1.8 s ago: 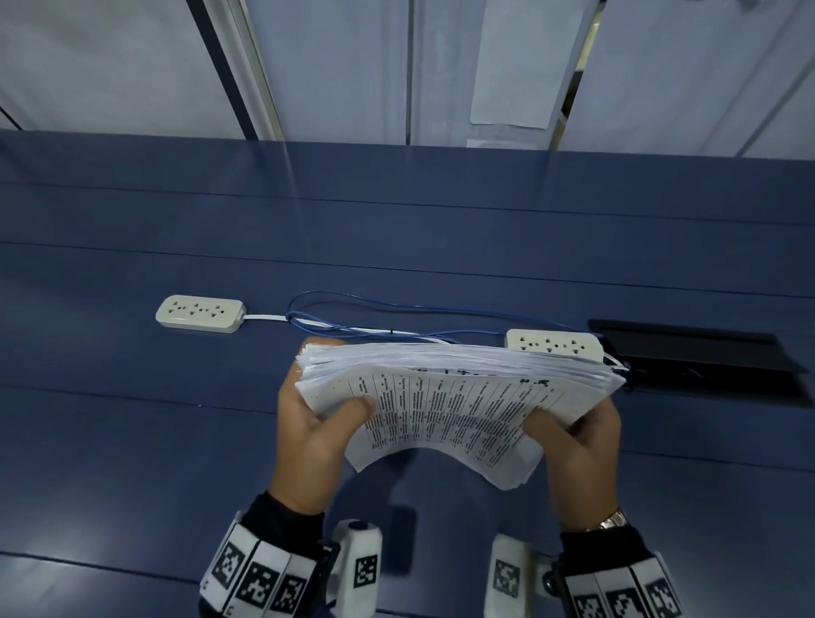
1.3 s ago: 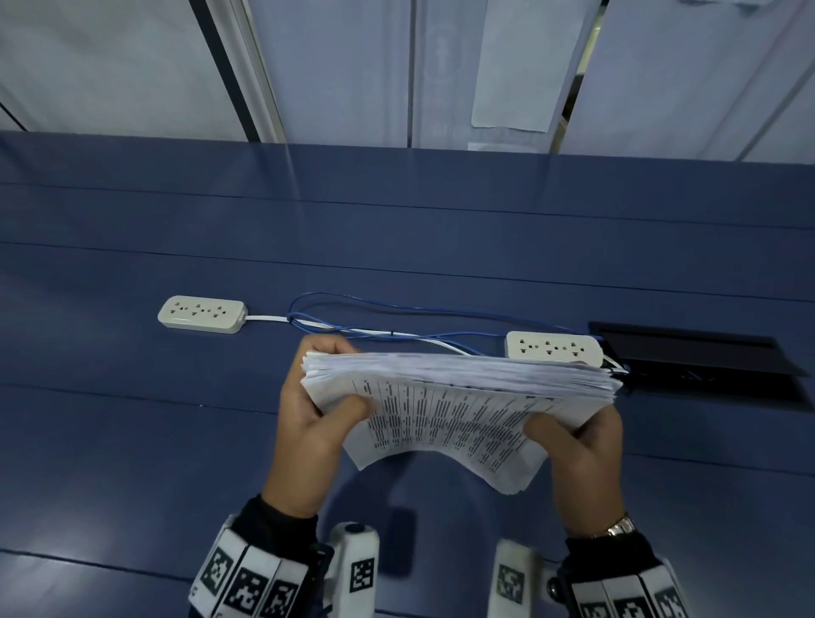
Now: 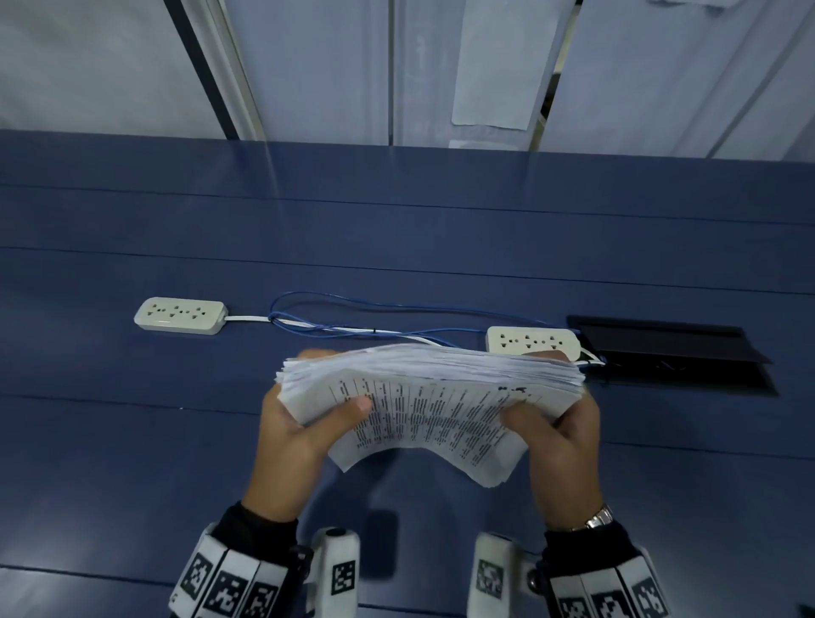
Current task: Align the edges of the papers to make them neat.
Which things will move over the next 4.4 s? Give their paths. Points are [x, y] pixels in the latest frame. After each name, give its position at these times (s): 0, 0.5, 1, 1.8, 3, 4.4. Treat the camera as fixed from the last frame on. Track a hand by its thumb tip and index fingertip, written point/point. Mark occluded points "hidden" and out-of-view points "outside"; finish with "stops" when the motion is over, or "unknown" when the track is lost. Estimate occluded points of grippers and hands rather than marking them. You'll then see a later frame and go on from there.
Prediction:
stack of printed white papers: [430, 405] [424, 403] [424, 407] [435, 403] [434, 410] [427, 436]
left hand: [373, 406]/[350, 367] [356, 397]/[347, 375] [340, 412]/[340, 387] [371, 407]/[366, 395] [376, 425]/[377, 424] [375, 417]/[369, 384]
right hand: [505, 411]/[507, 381] [548, 360]/[527, 361] [505, 446]/[512, 387] [490, 414]/[491, 409] [485, 431]/[486, 415] [495, 436]/[487, 388]

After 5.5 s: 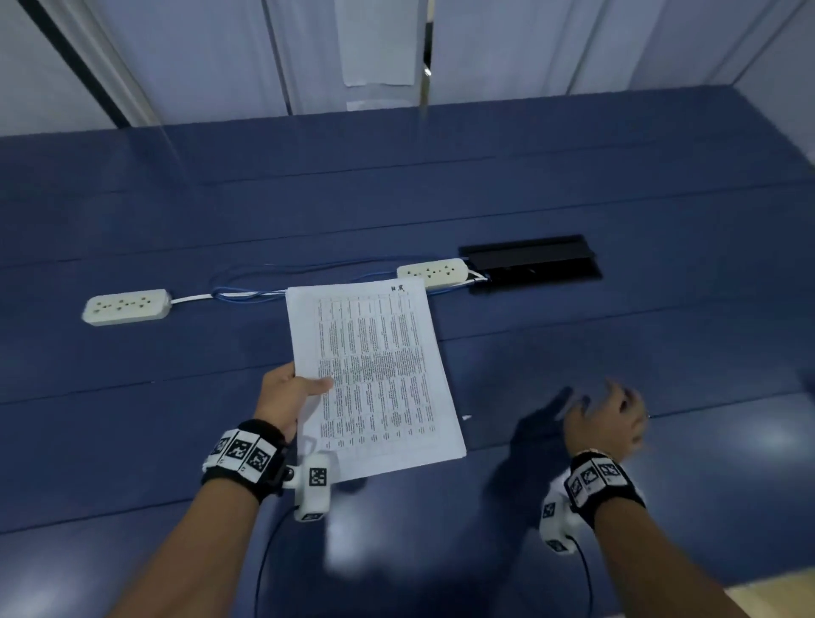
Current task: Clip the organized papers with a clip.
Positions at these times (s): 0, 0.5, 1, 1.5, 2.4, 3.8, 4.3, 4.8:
stack of printed white papers: [373, 376] [423, 375] [420, 378] [404, 374] [390, 373] [360, 379] [360, 387] [370, 400]
black binder clip: hidden [632, 411] [586, 374] [568, 345] [518, 306] [383, 281] [355, 296] [349, 298]
left hand: [334, 388]/[330, 369] [387, 377]/[382, 359] [384, 381]/[380, 363] [368, 382]/[364, 365] [352, 380]/[349, 363] [312, 374]/[314, 361] [313, 376]/[315, 365] [320, 382]/[318, 374]
right hand: [582, 408]/[605, 389] [631, 412]/[659, 429] [591, 384]/[591, 399] [560, 352]/[555, 372] [531, 326]/[526, 328] [432, 301]/[442, 292] [417, 307]/[433, 287] [401, 319]/[428, 286]

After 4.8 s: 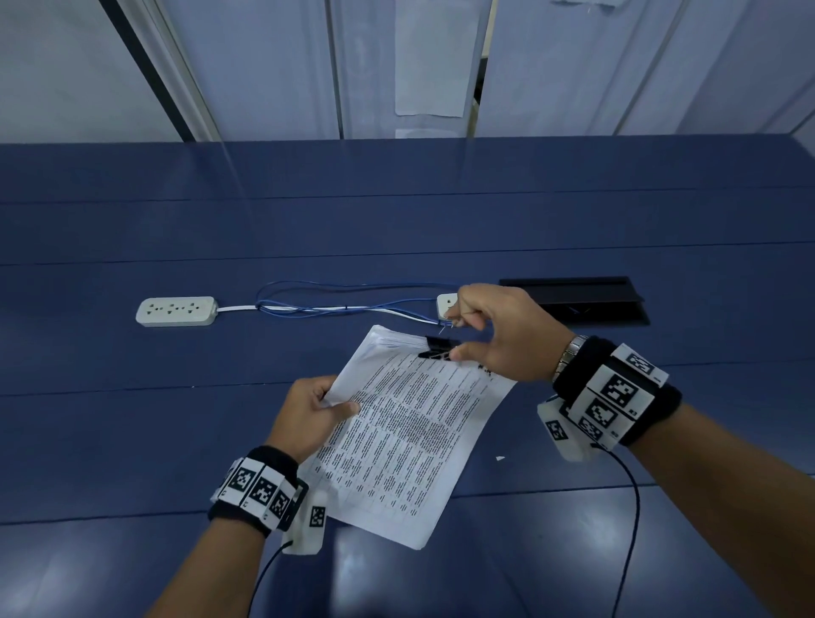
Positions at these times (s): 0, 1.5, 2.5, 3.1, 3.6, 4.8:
stack of printed white papers: [407, 431] [419, 448] [415, 457] [429, 450] [423, 460] [396, 457]
black binder clip: [439, 347] [474, 358] [476, 367] [484, 359] [456, 362] [391, 374]
left hand: [359, 407]/[358, 399] [369, 409]/[378, 394] [371, 417]/[383, 397] [380, 413]/[389, 397] [379, 437]/[384, 418] [363, 482]/[328, 426]
right hand: [452, 355]/[487, 325] [462, 370]/[464, 363] [461, 410]/[468, 372] [452, 380]/[462, 352] [437, 375]/[447, 374] [433, 484]/[456, 427]

